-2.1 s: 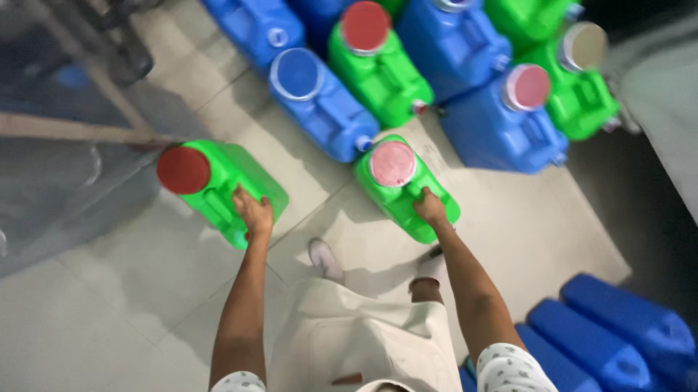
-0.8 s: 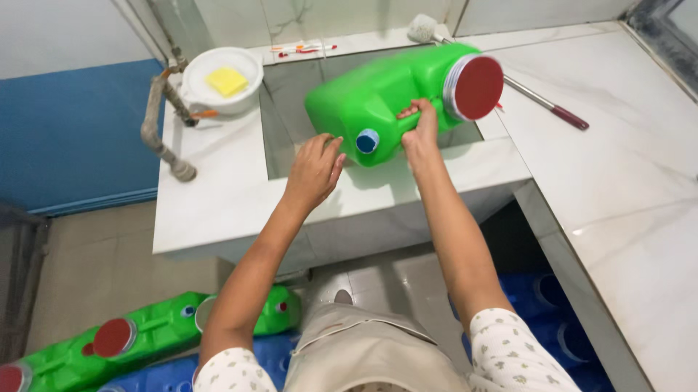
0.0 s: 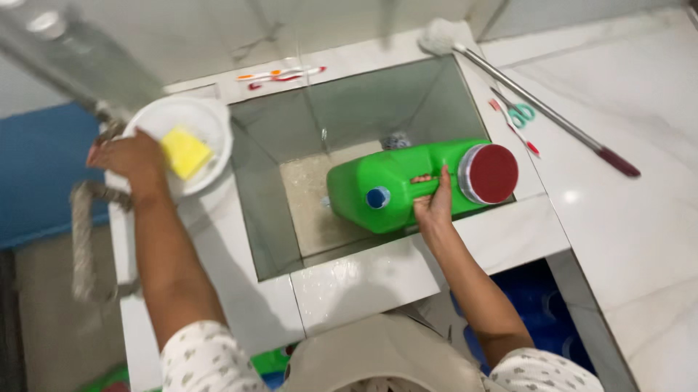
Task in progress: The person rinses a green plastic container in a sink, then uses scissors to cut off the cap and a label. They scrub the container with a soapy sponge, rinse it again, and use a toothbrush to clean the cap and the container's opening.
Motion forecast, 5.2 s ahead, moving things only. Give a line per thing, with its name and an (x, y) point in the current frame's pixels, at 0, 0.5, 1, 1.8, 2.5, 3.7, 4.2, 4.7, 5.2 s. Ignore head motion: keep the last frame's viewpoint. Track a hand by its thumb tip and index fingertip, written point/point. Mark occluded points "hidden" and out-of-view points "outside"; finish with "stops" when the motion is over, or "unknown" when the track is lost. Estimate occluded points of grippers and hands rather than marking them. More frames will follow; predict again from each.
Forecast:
green plastic jerrycan: (406, 185) (433, 171) (441, 174) (422, 187) (438, 193) (443, 197) (430, 196) stops
large red cap: (492, 174) (523, 164) (523, 165) (512, 184) stops
small blue cap: (376, 198) (414, 196) (420, 190) (408, 203) (398, 215) (409, 220) (362, 208) (323, 199) (311, 207)
teal-handled scissors: (516, 110) (516, 110) (520, 103) (404, 151) (406, 157) (412, 160) (410, 190) (359, 220) (341, 205)
small printed plastic cap seal: hidden hidden hidden hidden hidden hidden (370, 203) (323, 195) (311, 206)
large white printed seal band: (465, 174) (498, 158) (495, 164) (483, 191) stops
orange valve lever: (95, 150) (107, 154) (117, 157) stops
left hand: (176, 120)/(159, 123) (151, 127)/(134, 131) (417, 206)/(411, 193) (393, 207)/(385, 205) (387, 224)/(384, 198) (410, 228)/(383, 197) (369, 200)/(354, 189) (326, 195)/(319, 187) (315, 208)/(307, 196)
right hand: (448, 169)/(437, 178) (474, 172)/(458, 182) (529, 115)/(532, 110) (411, 166)/(415, 154) (413, 172)/(418, 158) (419, 173)/(424, 162) (406, 201)/(406, 201) (368, 215)/(365, 245) (343, 201)/(345, 225)

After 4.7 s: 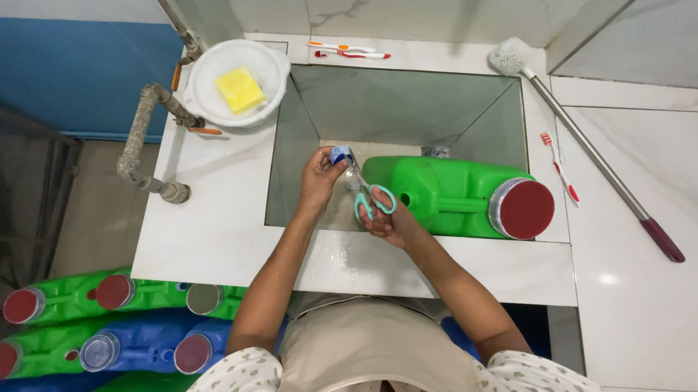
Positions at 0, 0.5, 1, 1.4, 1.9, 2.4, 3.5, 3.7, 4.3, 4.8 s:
green plastic jerrycan: (447, 196) (447, 196) (447, 196) (447, 196) (447, 196) (447, 196) (345, 191) stops
large red cap: (526, 209) (526, 209) (526, 209) (526, 209) (526, 209) (526, 209) (374, 201) (372, 201) (367, 205) (373, 199)
small blue cap: (340, 157) (330, 161) (314, 151) (309, 155) (305, 146) (244, 169) (255, 171) stops
teal-handled scissors: (369, 192) (343, 170) (298, 146) (312, 123) (339, 100) (453, 105) (360, 159) (339, 157) (331, 161) (390, 145)
small printed plastic cap seal: (341, 151) (339, 161) (329, 152) (327, 159) (342, 132) (412, 145) stops
large white printed seal band: (495, 207) (495, 207) (495, 207) (495, 207) (495, 207) (495, 207) (398, 210) (397, 205) (393, 206) (377, 171)
left hand: (346, 161)/(342, 153) (333, 170)/(329, 156) (316, 162)/(314, 147) (318, 164)/(310, 154) (298, 137)/(306, 140) (253, 167)/(243, 167) (354, 207)/(346, 193) (363, 196)/(346, 180) (353, 213)/(342, 211) (370, 189)/(350, 176)
right hand: (378, 187)/(366, 215) (359, 169)/(354, 192) (326, 162)/(330, 149) (327, 140)/(330, 135) (349, 115)/(351, 116) (459, 113)/(463, 109) (351, 167)/(358, 163) (333, 157)/(332, 160) (333, 167)/(335, 166) (383, 152)/(383, 150)

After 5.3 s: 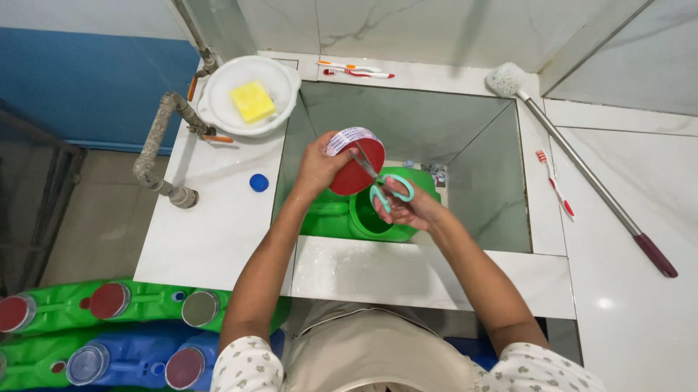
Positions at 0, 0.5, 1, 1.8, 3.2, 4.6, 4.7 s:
large red cap: (354, 163) (361, 142) (374, 157) (398, 99) (312, 143) (354, 129) (333, 135)
teal-handled scissors: (383, 185) (374, 156) (385, 140) (516, 123) (550, 156) stops
yellow sponge: (252, 101) (252, 101) (252, 101) (252, 101) (249, 90) (323, 102) (344, 105)
large white printed seal band: (348, 137) (359, 137) (378, 130) (439, 138) hidden hidden hidden
left hand: (356, 150)/(351, 140) (366, 147)/(358, 135) (380, 145)/(378, 132) (376, 114)/(366, 106) (306, 136)/(321, 139) (314, 122)/(334, 117) (311, 122)/(335, 118)
right hand: (393, 175)/(382, 205) (365, 164)/(371, 181) (392, 146)/(393, 134) (501, 130)/(513, 129) (244, 115)/(234, 83) (326, 130)/(329, 110) (343, 111)/(349, 97)

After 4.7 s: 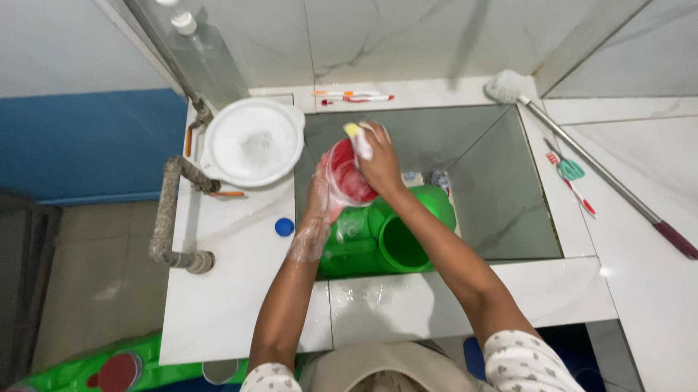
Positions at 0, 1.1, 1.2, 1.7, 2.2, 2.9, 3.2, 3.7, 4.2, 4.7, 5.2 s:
green plastic jerrycan: (384, 232) (384, 232) (384, 232) (384, 232) (385, 228) (407, 181) (402, 175) (402, 174) (402, 178) (413, 195) (403, 173)
large red cap: (351, 172) (327, 158) (345, 166) (261, 213) (250, 222) stops
yellow sponge: (357, 137) (332, 171) (312, 170) (268, 127) (414, 180) (455, 107) (430, 139) (434, 139) (444, 149) (446, 131) (402, 191)
left hand: (323, 158)/(346, 150) (299, 145)/(322, 138) (305, 151)/(327, 144) (290, 227)/(284, 212) (375, 245)/(367, 228) (401, 176)/(383, 172) (403, 162)/(389, 168) (404, 159)/(388, 164) (408, 159)/(388, 161) (432, 192)/(410, 181) (402, 155)/(382, 159)
right hand: (356, 143)/(359, 128) (330, 174)/(340, 156) (313, 176)/(320, 157) (262, 157)/(254, 125) (406, 185)/(405, 168) (448, 113)/(446, 109) (420, 155)/(422, 139) (427, 154)/(428, 135) (442, 156)/(448, 142) (425, 161)/(421, 160) (398, 205)/(397, 192)

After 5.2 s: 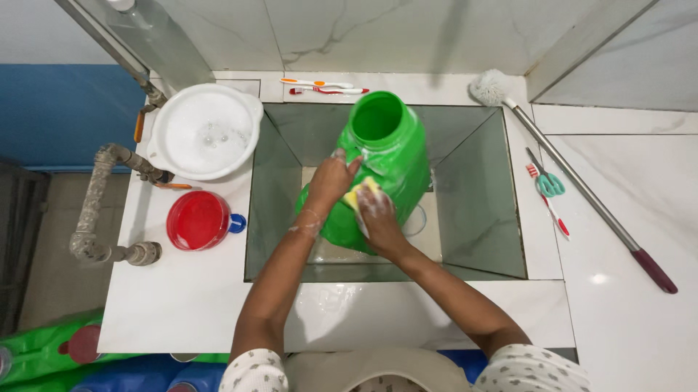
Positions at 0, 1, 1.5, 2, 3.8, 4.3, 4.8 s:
green plastic jerrycan: (369, 174) (340, 184) (330, 185) (333, 188) (332, 192) (331, 199) (328, 191)
yellow sponge: (361, 196) (347, 240) (344, 226) (332, 191) (319, 174) (312, 212) (314, 215)
left hand: (361, 158)/(343, 160) (297, 168)/(289, 171) (281, 169)/(273, 182) (281, 173)/(270, 182) (277, 180)/(265, 190) stops
right hand: (358, 210)/(358, 195) (345, 260)/(335, 251) (346, 246)/(342, 227) (335, 207)/(337, 189) (327, 185)/(335, 166) (319, 223)/(324, 201) (322, 228)/(317, 206)

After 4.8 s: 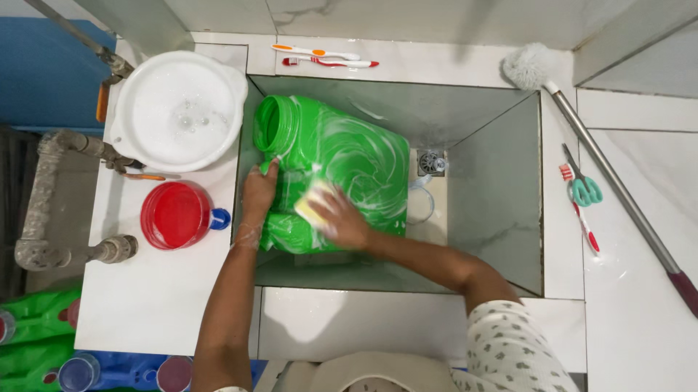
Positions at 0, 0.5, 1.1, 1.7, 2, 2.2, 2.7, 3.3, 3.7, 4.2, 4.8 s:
green plastic jerrycan: (333, 176) (333, 172) (341, 177) (357, 179) (359, 188) (358, 181) (396, 168) (345, 186) (330, 190) (353, 184) (372, 180)
yellow sponge: (316, 204) (322, 221) (341, 173) (421, 131) (349, 106) (412, 133) (423, 107) (344, 164) (321, 187) (353, 142) (392, 111)
left hand: (276, 161)/(261, 170) (275, 156)/(262, 166) (280, 157)/(270, 163) (289, 168)/(285, 169) (294, 167)/(288, 166) (306, 152)/(300, 154) (391, 149)/(372, 156) (292, 161)/(285, 154) (268, 174)/(263, 171) (302, 153)/(294, 146) (357, 148)/(342, 123)
right hand: (324, 218)/(320, 195) (315, 239)/(302, 223) (346, 188)/(360, 164) (418, 139)/(431, 123) (376, 125)/(385, 104) (417, 136)/(427, 120) (439, 99)/(423, 98) (353, 183)/(361, 160) (332, 202)/(337, 180) (351, 165)/(363, 138) (391, 119)/(403, 101)

